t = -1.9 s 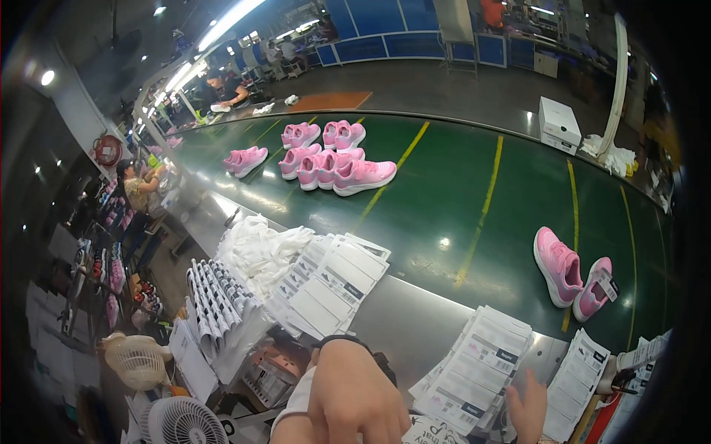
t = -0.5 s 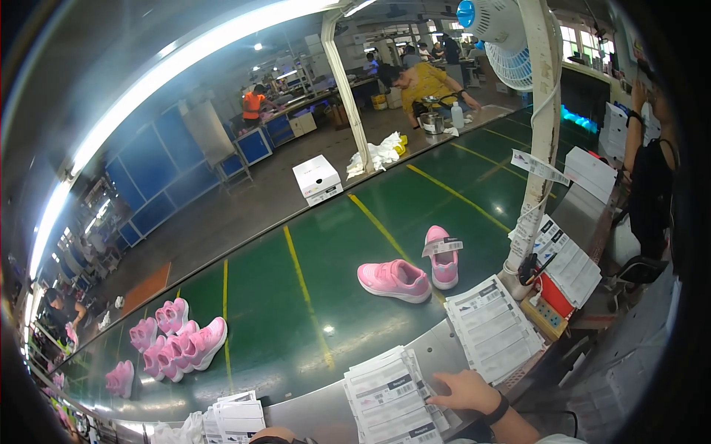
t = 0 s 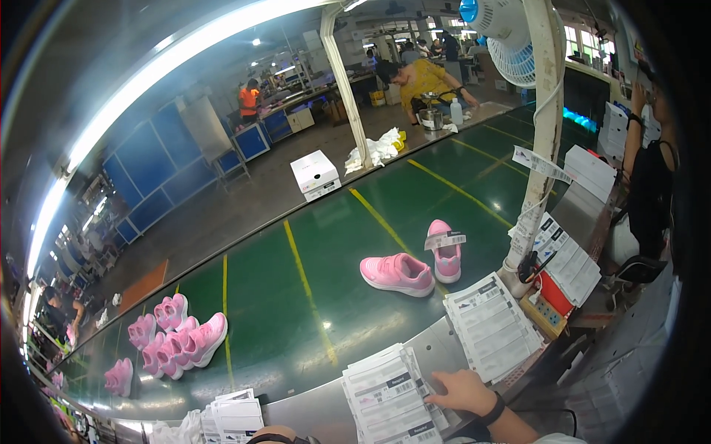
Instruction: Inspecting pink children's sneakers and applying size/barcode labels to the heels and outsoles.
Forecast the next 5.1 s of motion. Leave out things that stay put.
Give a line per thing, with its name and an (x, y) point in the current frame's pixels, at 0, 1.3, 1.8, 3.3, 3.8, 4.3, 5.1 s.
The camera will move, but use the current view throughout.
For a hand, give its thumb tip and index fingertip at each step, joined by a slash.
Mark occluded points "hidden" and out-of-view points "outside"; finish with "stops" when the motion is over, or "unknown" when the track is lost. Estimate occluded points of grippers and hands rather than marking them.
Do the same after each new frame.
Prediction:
white label backing sheet: (389, 400) (440, 378) (432, 377) (385, 394) (379, 400) stops
left hand: outside (298, 326)/(304, 339) (304, 342)/(307, 343) (312, 338)/(314, 337) stops
right hand: (425, 402)/(437, 377) (432, 387)/(433, 375) (435, 388)/(437, 375) (406, 418)/(395, 390) stops

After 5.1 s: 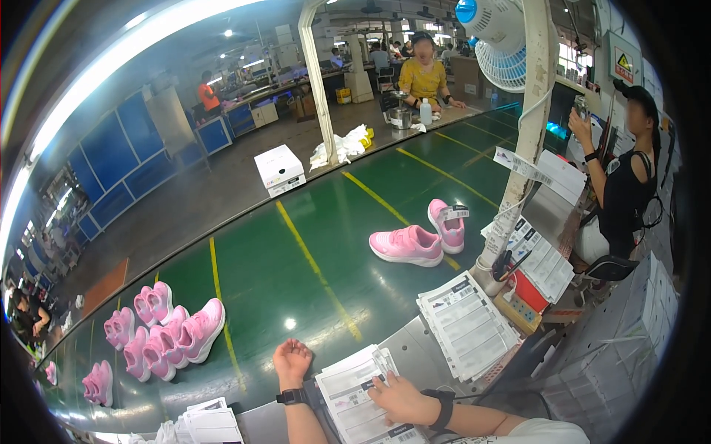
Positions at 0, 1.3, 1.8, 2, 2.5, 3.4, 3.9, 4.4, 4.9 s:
left hand: (286, 342)/(289, 341) (288, 341)/(292, 341) (289, 341)/(293, 341) (288, 342)/(292, 341) (290, 341)/(294, 340) (289, 342)/(292, 343) (294, 336)/(293, 354) (283, 338)/(282, 356) (281, 339)/(282, 352)

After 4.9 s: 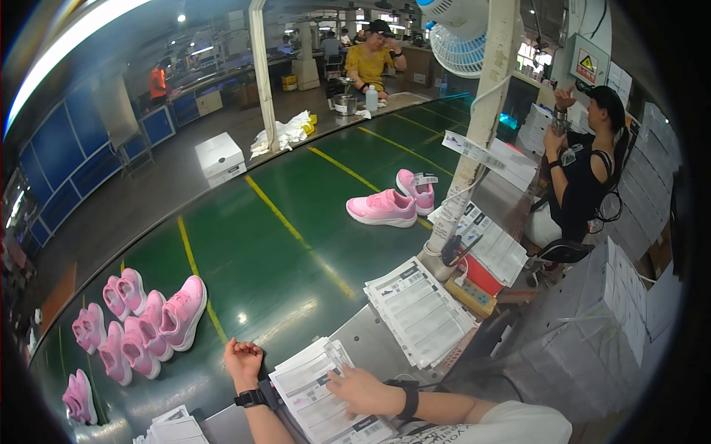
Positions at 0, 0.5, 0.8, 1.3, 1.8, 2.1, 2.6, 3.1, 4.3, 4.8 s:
pink children's sneaker: (184, 313) (184, 313) (184, 313) (187, 311) (202, 327) (208, 348) (370, 354) (386, 427) (358, 370) (355, 369)
pink children's sneaker: (154, 324) (154, 324) (154, 324) (159, 322) (196, 357) (203, 389) (311, 397) (327, 379) (314, 394) (313, 391)
left hand: (231, 338)/(234, 351) (198, 333)/(190, 334) (206, 338)/(171, 318) (203, 331)/(184, 322) (202, 331)/(197, 333) (230, 388)/(217, 373) (304, 430)/(305, 416) (319, 443)/(303, 415) (323, 427)/(300, 405) (329, 416)/(315, 405)
right hand: (353, 415)/(332, 388) (353, 413)/(337, 383) (355, 409)/(340, 377) (352, 407)/(335, 377) (339, 421)/(319, 405) (346, 436)/(328, 398) (388, 384)/(390, 336) (379, 434)/(368, 390) (368, 398)/(365, 365) (361, 396)/(356, 384)

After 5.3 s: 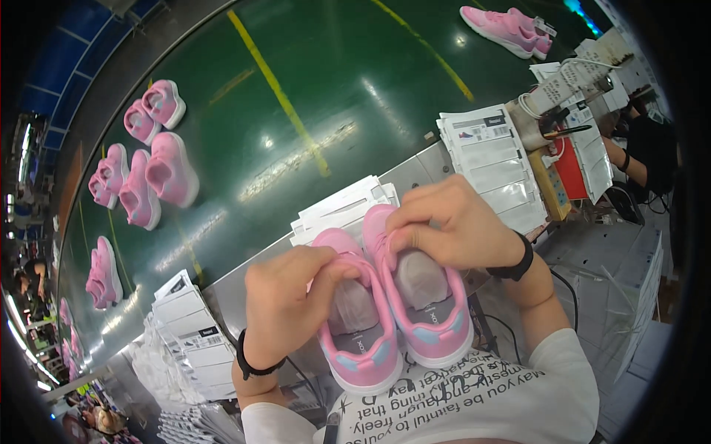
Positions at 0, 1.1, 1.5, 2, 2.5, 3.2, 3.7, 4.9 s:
pink children's sneaker: (417, 283) (381, 238) (391, 212) (425, 87) stops
pink children's sneaker: (353, 309) (327, 257) (280, 245) (375, 98) stops
pink children's sneaker: (172, 169) (172, 169) (172, 169) (172, 169) (172, 169) (172, 169) (172, 169) (236, 156)
pink children's sneaker: (140, 190) (140, 190) (140, 190) (140, 190) (140, 190) (140, 190) (140, 190) (193, 177)
white label backing sheet: (339, 214) (339, 214) (339, 214) (339, 214) (348, 296) (346, 292) (353, 295) (353, 295)
black-and-white barcode label: (380, 337) (380, 337) (380, 337) (380, 337) (380, 333) (385, 375) (339, 102) (432, 66)
left hand: (349, 265)/(341, 260) (326, 289)/(315, 230) (261, 272)/(242, 228) (290, 235)/(272, 207) (349, 338)/(317, 304) (359, 370)/(341, 310) (218, 254)/(173, 221) (238, 192)/(220, 186)
right hand: (398, 241)/(395, 239) (415, 255)/(384, 205) (421, 236)/(410, 170) (358, 201)/(360, 165) (415, 317)/(416, 309) (456, 311)/(457, 299) (362, 109)/(393, 70) (365, 322)/(354, 307)

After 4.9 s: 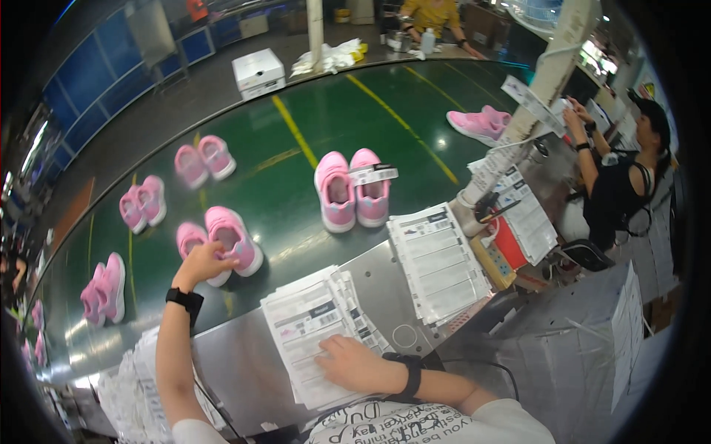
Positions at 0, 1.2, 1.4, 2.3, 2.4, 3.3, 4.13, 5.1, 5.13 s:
pink children's sneaker: (233, 239) (330, 319) (332, 319) (344, 299) (360, 291) (314, 200) stops
pink children's sneaker: (197, 245) (311, 362) (313, 366) (285, 337) (265, 323) (346, 188) stops
white label backing sheet: (314, 342) (314, 342) (314, 342) (314, 342) (314, 342) (314, 342) (309, 353) (266, 364) (273, 367)
black-and-white barcode label: (308, 321) (308, 321) (308, 321) (308, 321) (308, 321) (308, 321) (302, 335) (345, 175) (335, 173)
left hand: (236, 260)/(222, 254) (301, 322)/(297, 319) (298, 316)/(296, 317) (273, 354)/(253, 312) (259, 352)/(234, 313) (269, 295)/(258, 280) (278, 329)/(286, 328) (241, 321)/(240, 338) (255, 315)/(251, 329)
right hand: (328, 375)/(319, 360) (325, 298)/(329, 304) (317, 296)/(325, 301) (371, 309)/(358, 274) (370, 297)/(363, 262) (332, 298)/(335, 287) (335, 324)/(334, 320) (356, 179)/(374, 159) (345, 173)/(366, 157)

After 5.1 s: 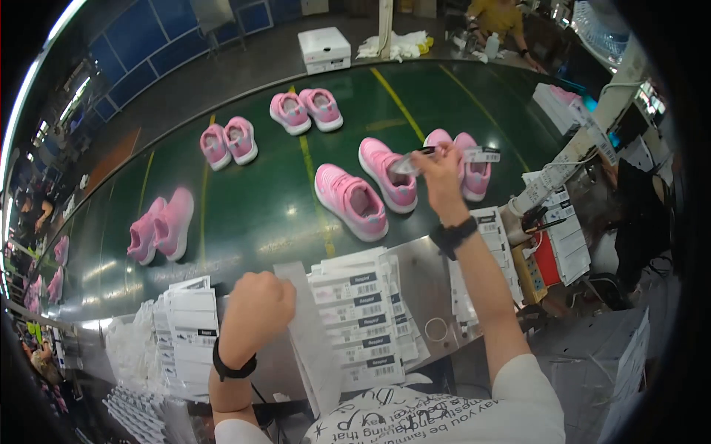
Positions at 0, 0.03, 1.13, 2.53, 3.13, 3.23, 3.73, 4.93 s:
pink children's sneaker: (321, 109) (321, 109) (321, 109) (324, 99) (351, 118) (356, 129) (413, 201) (385, 298)
pink children's sneaker: (290, 113) (290, 113) (290, 113) (290, 113) (313, 130) (317, 144) (367, 204) (352, 307)
pink children's sneaker: (240, 140) (240, 140) (240, 140) (240, 140) (264, 123) (260, 148) (268, 211) (267, 215)
pink children's sneaker: (216, 147) (216, 147) (216, 147) (216, 147) (235, 121) (228, 142) (231, 210) (240, 219)
black-and-white barcode label: (413, 161) (401, 157) (427, 154) hidden (452, 151) stops
left hand: (285, 290)/(278, 307) (300, 286)/(291, 299) unknown
right hand: (423, 167)/(442, 151) (411, 159)/(432, 147) (403, 204)/(409, 192) (338, 116)/(341, 95) (331, 158)/(334, 140) (326, 168)/(330, 150) (360, 250)/(368, 230) (406, 323)/(407, 307)

